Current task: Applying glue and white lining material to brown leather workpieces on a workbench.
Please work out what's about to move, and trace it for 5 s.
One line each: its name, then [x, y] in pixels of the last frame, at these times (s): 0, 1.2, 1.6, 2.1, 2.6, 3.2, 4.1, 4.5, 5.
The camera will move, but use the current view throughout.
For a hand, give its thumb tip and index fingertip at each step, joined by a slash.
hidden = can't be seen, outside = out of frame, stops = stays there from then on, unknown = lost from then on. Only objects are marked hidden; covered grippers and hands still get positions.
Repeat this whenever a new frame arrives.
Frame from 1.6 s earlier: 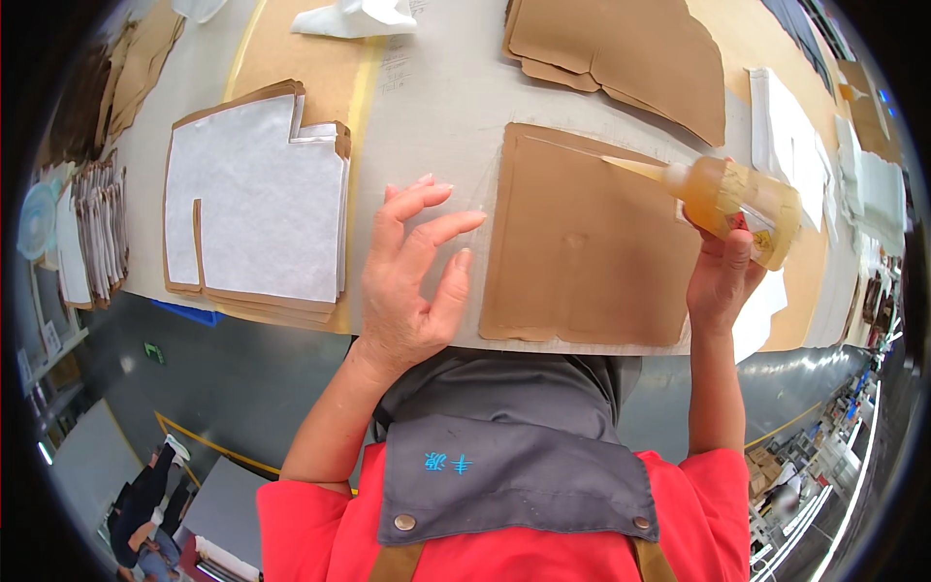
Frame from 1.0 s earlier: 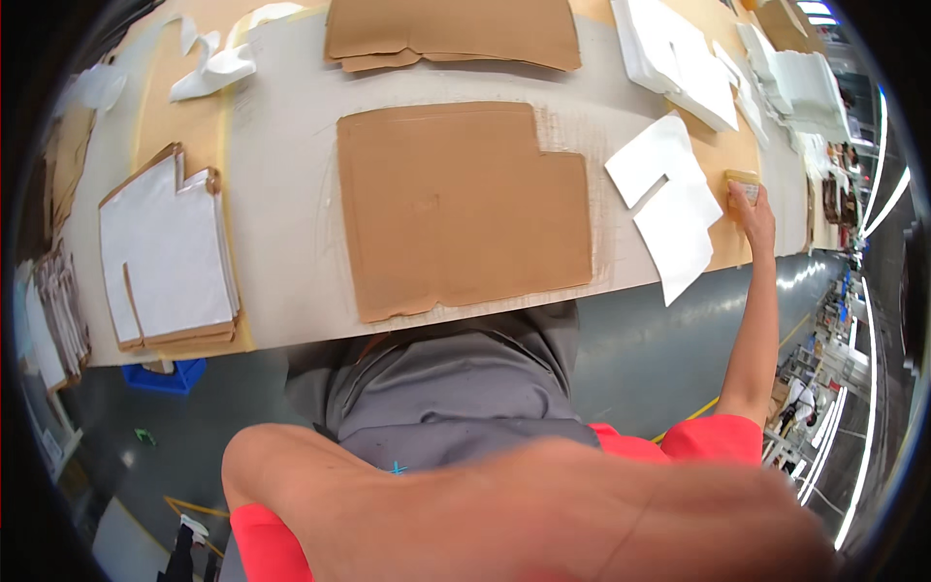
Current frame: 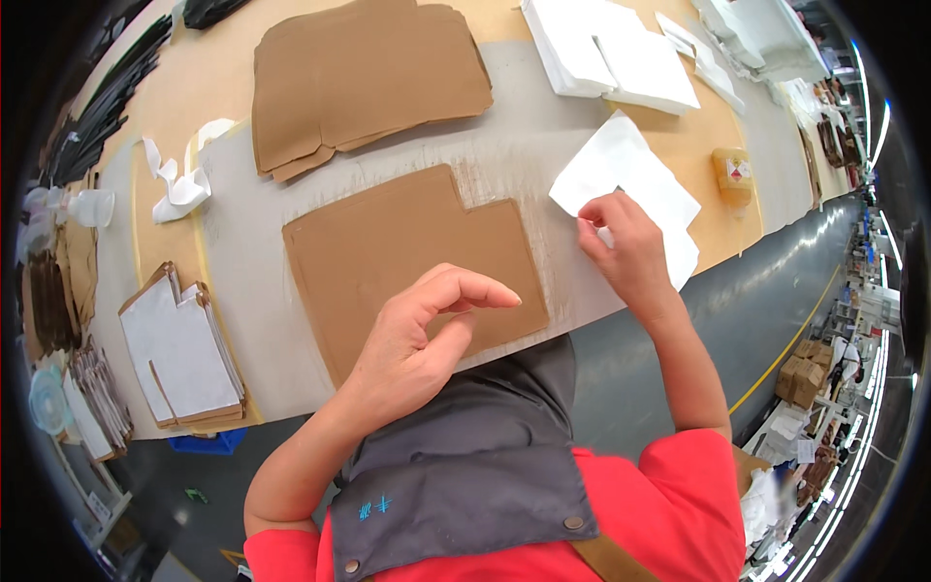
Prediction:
white slotted lining sheet: [633, 182] [748, 300] [764, 334] [604, 350] [399, 330] [369, 265] [369, 269] [356, 272] [354, 275]
left hand: [466, 318]/[501, 306] [647, 264]/[664, 244] [640, 293]/[659, 269] [378, 339]/[409, 242] [331, 333]/[346, 295] [318, 289]/[337, 258] [324, 291]/[340, 264] [340, 289]/[331, 254] [346, 293]/[309, 251]
right hand: [587, 223]/[594, 219] [684, 256]/[693, 218] [713, 269]/[724, 235] [612, 313]/[573, 254] [537, 303]/[525, 282] [522, 268]/[522, 243] [521, 273]/[521, 249] [528, 265]/[530, 240] [526, 266]/[528, 241]

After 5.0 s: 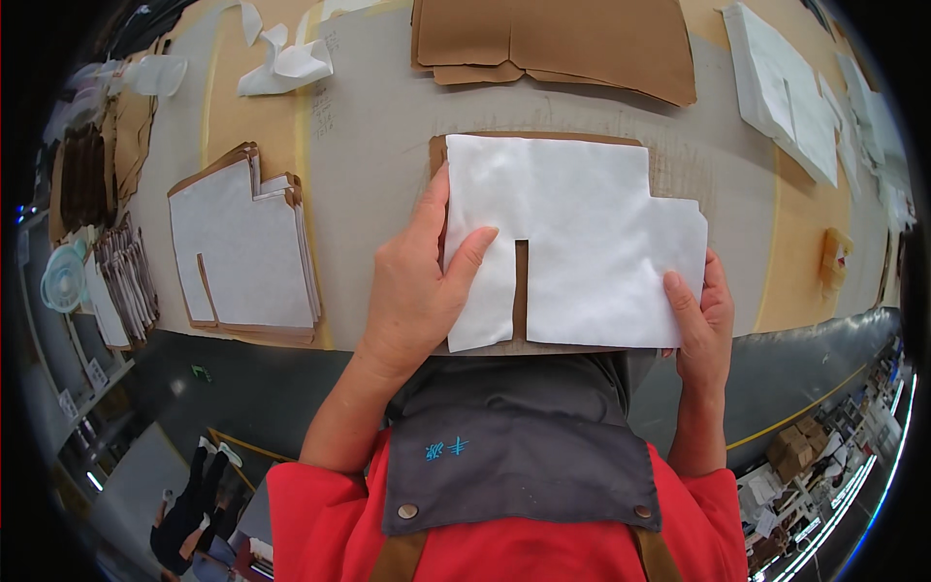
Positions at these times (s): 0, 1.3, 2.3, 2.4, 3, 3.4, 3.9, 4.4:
white slotted lining sheet: [570, 243] [563, 245] [564, 245] [564, 243] [563, 241] [567, 240] [551, 219] [558, 233]
left hand: [484, 230]/[447, 168] [477, 311]/[477, 284] [470, 319]/[476, 301] [470, 319]/[475, 302] [470, 321]/[472, 313] [458, 333]/[463, 298] [623, 270]/[652, 243] [621, 285]/[654, 255]
right hand: [673, 270]/[674, 241] [675, 270]/[681, 241] [676, 270]/[686, 239] [678, 271]/[689, 237] [676, 277]/[687, 240] [685, 275]/[699, 238] [671, 290]/[707, 247] [661, 287]/[697, 245]

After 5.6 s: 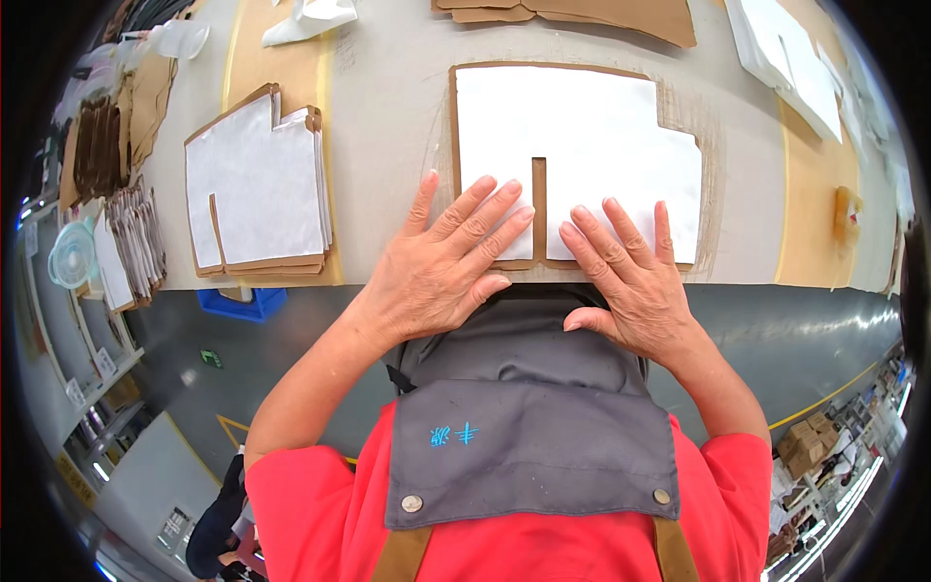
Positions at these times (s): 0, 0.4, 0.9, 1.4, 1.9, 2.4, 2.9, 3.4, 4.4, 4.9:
white slotted lining sheet: [573, 164] [573, 164] [573, 164] [573, 164] [573, 167] [559, 160] [583, 166] [739, 313] [787, 191] [787, 191]
white slotted lining sheet: hidden hidden hidden hidden hidden hidden hidden [602, 151] [568, 161] [568, 161]
left hand: [502, 279]/[522, 210] [510, 285]/[528, 215] [526, 141]/[518, 75] [566, 274]/[559, 171] [439, 134]/[421, 88] [470, 133]/[449, 88] [497, 125]/[493, 111] [503, 140]/[500, 104] [600, 310]/[628, 223] [673, 311]/[686, 224]

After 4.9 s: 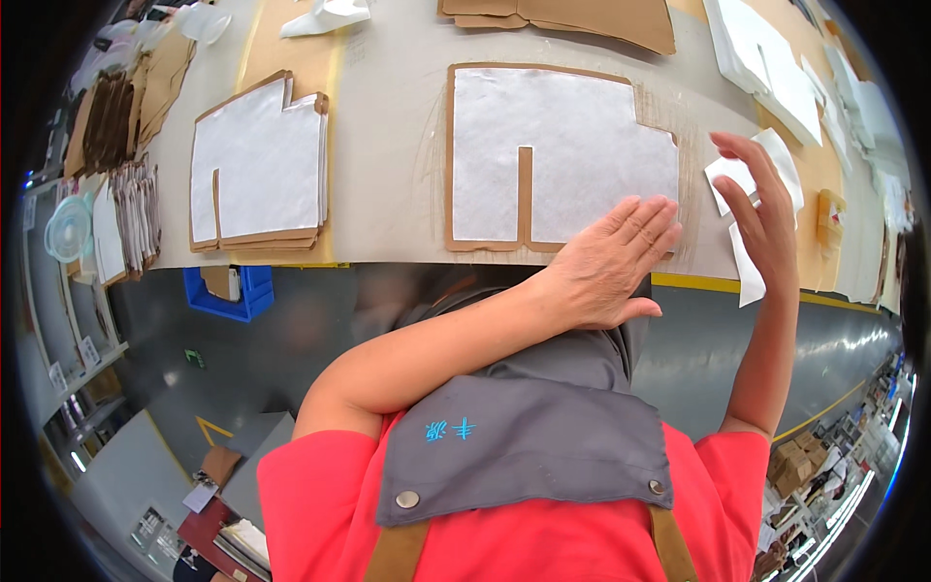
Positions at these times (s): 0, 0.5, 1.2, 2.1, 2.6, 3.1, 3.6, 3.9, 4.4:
brown leather piece: [525, 167] [534, 156] [549, 163] [225, 197] [225, 197] hidden hidden hidden hidden
white slotted lining sheet: [557, 157] [575, 152] [578, 162] [257, 166] stops
brown leather piece: [564, 17] [564, 17] [564, 17] [564, 17] outside outside outside [576, 161] [565, 170]
left hand: [660, 311]/[673, 225] [570, 294]/[581, 199] [556, 124]/[536, 61] [186, 214]/[165, 200] [310, 73]/[303, 45] outside outside [488, 138]/[458, 52] [473, 150]/[473, 89]
right hand: [715, 175]/[719, 138] [630, 112]/[641, 78] [633, 102]/[644, 95] [410, 12]/outside [542, 21]/[533, 22] outside [693, 22]/[652, 14] [678, 161]/[668, 150] [799, 184]/[827, 180]

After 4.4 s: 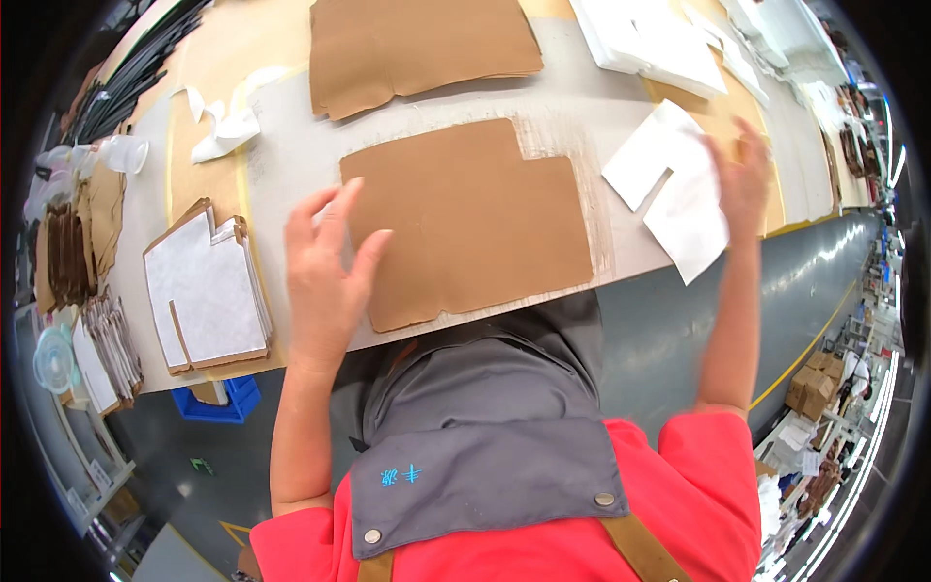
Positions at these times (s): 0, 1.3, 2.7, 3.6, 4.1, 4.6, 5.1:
glue squeeze bottle: hidden [550, 139] [606, 198] [667, 208] [690, 216] [700, 261] [703, 309]
left hand: [374, 234]/[356, 180] [404, 288]/[382, 237] [401, 292]/[386, 244] unknown
right hand: [707, 139]/[736, 122] [486, 185]/[541, 76] [536, 260]/[597, 149] [624, 232]/[687, 157] [666, 228]/[712, 173] [685, 281]/[724, 222] [695, 332]/[726, 274]

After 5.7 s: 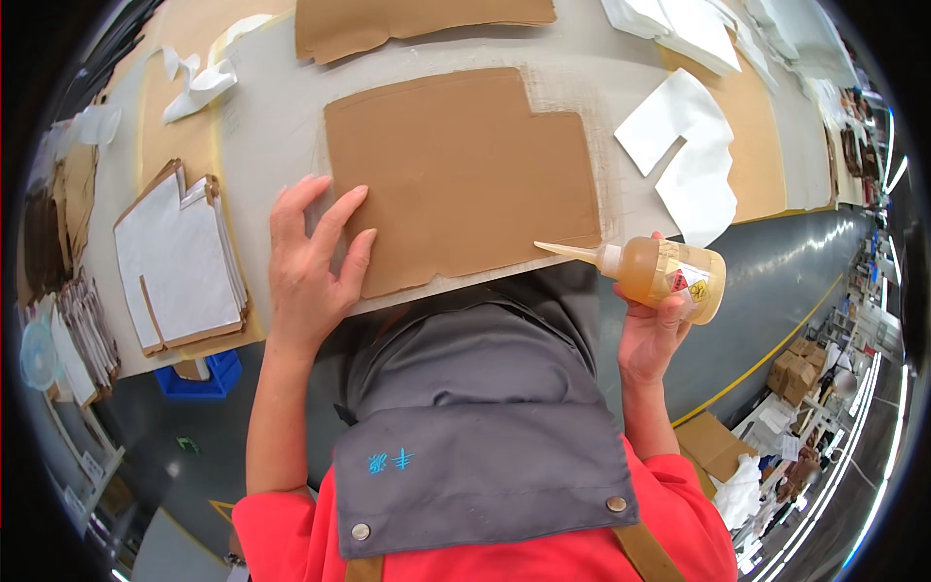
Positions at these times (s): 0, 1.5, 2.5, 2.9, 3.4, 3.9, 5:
glue squeeze bottle: [665, 276] [582, 192] [624, 306] [768, 221] [572, 153] [582, 200] [519, 61]
right hand: [680, 297]/[683, 246] [544, 260]/[622, 131] [586, 371]/[664, 257] [804, 270]/[777, 196] [564, 180]/[602, 95] [584, 236]/[609, 134] [544, 65]/[519, 39]

